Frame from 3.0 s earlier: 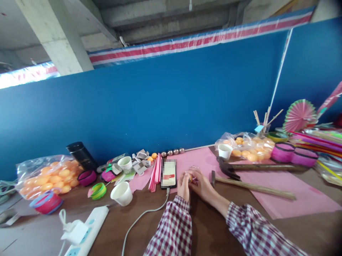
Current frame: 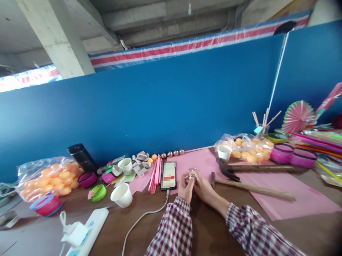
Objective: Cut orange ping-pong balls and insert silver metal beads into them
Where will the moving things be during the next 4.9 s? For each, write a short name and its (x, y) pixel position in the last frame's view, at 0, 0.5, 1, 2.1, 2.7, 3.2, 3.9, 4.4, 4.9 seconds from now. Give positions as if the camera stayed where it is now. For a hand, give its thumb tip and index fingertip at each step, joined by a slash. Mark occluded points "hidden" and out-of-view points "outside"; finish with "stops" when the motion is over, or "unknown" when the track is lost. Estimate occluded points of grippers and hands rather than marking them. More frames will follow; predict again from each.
left hand: (194, 177)/(191, 172) (191, 176)/(191, 172) (192, 176)/(193, 173) (188, 175)/(187, 173) stops
right hand: (192, 182)/(190, 178) (191, 181)/(188, 173) (192, 181)/(189, 175) (191, 179)/(188, 170) (191, 180)/(190, 168) (192, 179)/(190, 168) (191, 179)/(190, 171) stops

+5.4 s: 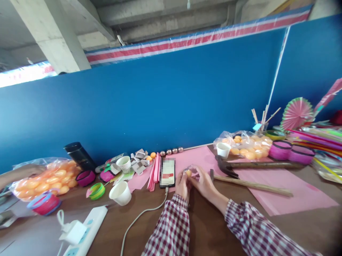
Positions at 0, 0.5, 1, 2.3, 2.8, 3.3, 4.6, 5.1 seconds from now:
right hand: (191, 177)/(190, 170) (192, 177)/(189, 170) (199, 170)/(196, 170) (199, 173)/(196, 171) (199, 174)/(197, 174) stops

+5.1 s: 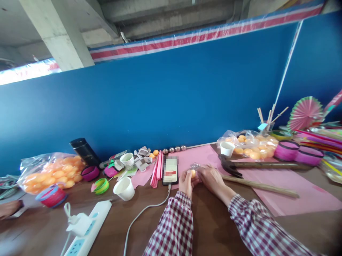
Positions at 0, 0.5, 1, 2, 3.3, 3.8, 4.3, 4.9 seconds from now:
right hand: (199, 172)/(200, 175) (200, 172)/(200, 176) (199, 172)/(200, 175) (199, 171)/(199, 172) (199, 169)/(196, 169) stops

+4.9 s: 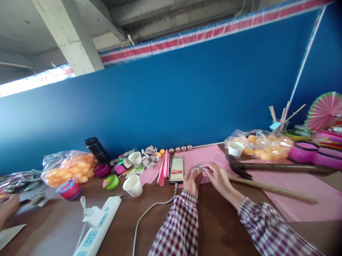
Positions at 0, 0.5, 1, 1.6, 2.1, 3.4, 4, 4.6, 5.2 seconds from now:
right hand: (206, 169)/(202, 167) (203, 170)/(200, 170) (203, 169)/(201, 170) (201, 170)/(200, 173) (200, 171)/(199, 173) (200, 171)/(200, 173) (200, 172)/(199, 174) (200, 172)/(199, 174) (200, 172)/(200, 170)

